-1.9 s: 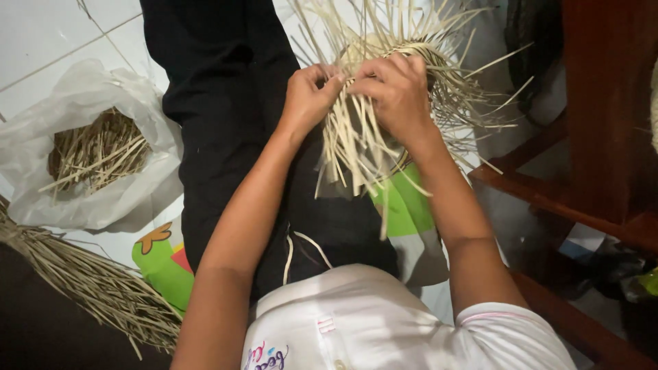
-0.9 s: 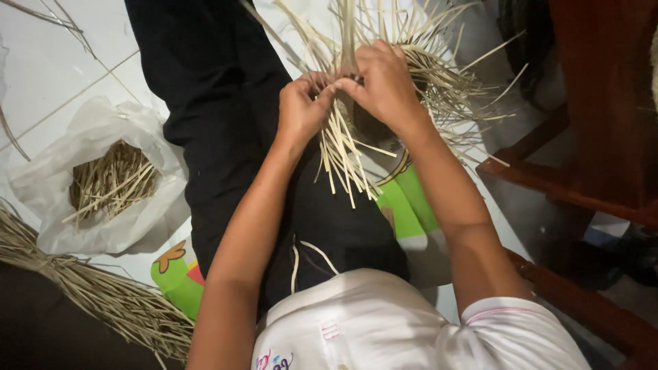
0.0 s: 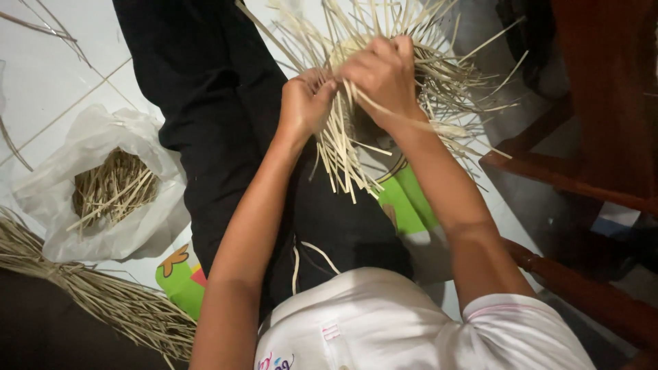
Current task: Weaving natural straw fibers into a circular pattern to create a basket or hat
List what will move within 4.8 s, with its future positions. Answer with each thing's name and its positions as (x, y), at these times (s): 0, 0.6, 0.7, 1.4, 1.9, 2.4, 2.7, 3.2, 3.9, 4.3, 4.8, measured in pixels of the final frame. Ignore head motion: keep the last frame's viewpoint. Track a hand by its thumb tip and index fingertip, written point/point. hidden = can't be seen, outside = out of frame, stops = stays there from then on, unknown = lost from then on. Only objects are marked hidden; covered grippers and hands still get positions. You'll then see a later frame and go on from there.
left hand: (333, 83)/(327, 92) (337, 82)/(340, 82) (338, 82)/(334, 89) (340, 82)/(341, 86) (343, 76)/(339, 84) (348, 75)/(343, 80) (352, 71)/(344, 82) (352, 69)/(331, 86) (346, 77)/(345, 81) (353, 78)/(344, 58) (332, 56)/(316, 56)
right hand: (330, 73)/(334, 70) (340, 72)/(338, 72) (335, 63)/(340, 63) (349, 74)/(357, 69) (352, 59)/(361, 56) (367, 95)/(364, 80) (356, 130)/(347, 144) (378, 89)/(382, 88) (366, 22)/(370, 28) (354, 73)/(359, 68) (315, 96)/(317, 109)

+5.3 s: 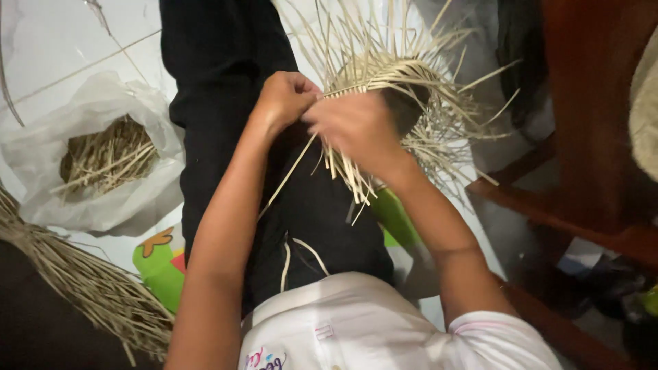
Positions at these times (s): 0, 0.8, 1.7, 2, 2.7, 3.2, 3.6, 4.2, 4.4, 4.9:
partly woven straw basket: (385, 101) (369, 113) stops
left hand: (318, 98)/(320, 92) (316, 102)/(323, 101) (318, 99)/(318, 103) (317, 95)/(323, 100) (321, 100)/(331, 100) (319, 103)/(328, 101) (325, 102)/(330, 103) (320, 100)/(324, 98) (326, 103)/(329, 92) (324, 107)/(326, 99)
right hand: (317, 121)/(314, 121) (374, 84)/(349, 65) (321, 96)/(323, 96) (321, 86)/(326, 91) (323, 99)/(327, 96) (319, 109)/(316, 95) (319, 86)/(320, 86) (322, 85)/(324, 88) (317, 88)/(323, 88) (330, 83)/(327, 83)

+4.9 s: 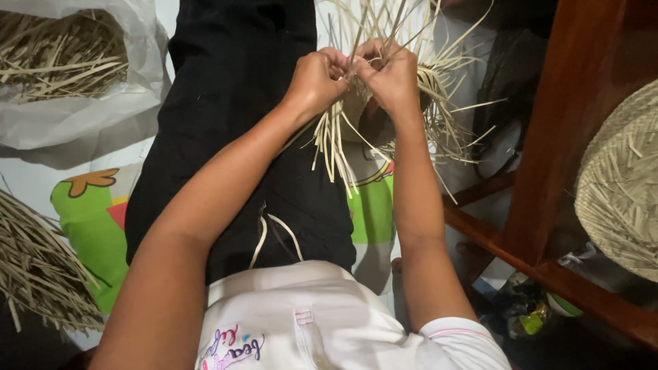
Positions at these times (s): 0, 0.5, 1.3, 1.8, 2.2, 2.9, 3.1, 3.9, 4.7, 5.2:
partly woven straw basket: (382, 102) (381, 100) (382, 100) (382, 100) (383, 101) (391, 102) (393, 101) (397, 101) (403, 100) (406, 100)
left hand: (342, 84)/(347, 77) (345, 76)/(345, 77) (347, 73)/(351, 75) (353, 70)/(349, 77) (357, 73)/(356, 75) (364, 72)/(364, 74) (365, 71)/(354, 75) (368, 71)/(370, 77) (373, 68)/(359, 76) (377, 75)/(382, 77)
right hand: (360, 62)/(359, 59) (360, 49)/(360, 42) (364, 75)/(360, 78) (361, 72)/(367, 68) (371, 53)/(374, 54) (374, 68)/(380, 65) (370, 81)/(372, 75) (391, 57)/(396, 53) (379, 91)/(386, 84) (404, 58)/(411, 58)

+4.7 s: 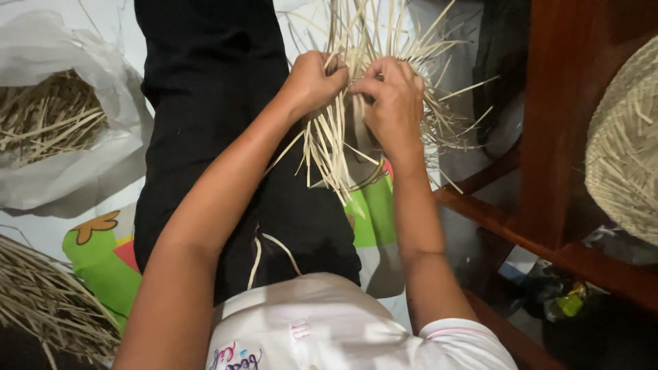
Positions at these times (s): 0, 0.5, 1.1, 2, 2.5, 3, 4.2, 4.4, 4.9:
partly woven straw basket: (376, 103) (377, 102) (378, 100) (378, 104) (380, 103) (375, 101) (374, 101) (369, 104) (353, 111)
left hand: (341, 74)/(329, 85) (345, 82)/(351, 83) (348, 81)/(343, 84) (348, 76)/(347, 76) (346, 74)/(343, 79) (363, 77)/(347, 81) (329, 88)/(318, 88) (315, 71)/(304, 84) (241, 97)/(253, 102)
right hand: (348, 99)/(353, 91) (368, 60)/(375, 59) (367, 66)/(369, 66) (361, 104)/(370, 104) (368, 89)/(370, 81) (421, 41)/(429, 33) (359, 111)/(353, 129) (300, 180)/(298, 170) (256, 219)/(237, 207)

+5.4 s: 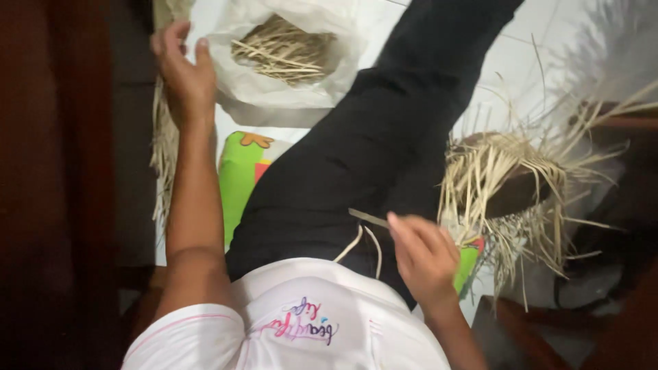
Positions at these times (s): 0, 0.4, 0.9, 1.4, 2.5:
tied bundle of straw strips: (169, 87) (164, 76) (301, 130) (309, 151) (313, 158)
left hand: (202, 44)/(188, 24) (173, 67)/(147, 50) (305, 142)/(321, 102) (314, 151)/(341, 122) (330, 149)/(350, 135)
right hand: (397, 229)/(390, 218) (370, 227)/(369, 203) (463, 185)/(473, 177) (494, 184)/(500, 175) (456, 164)/(460, 154)

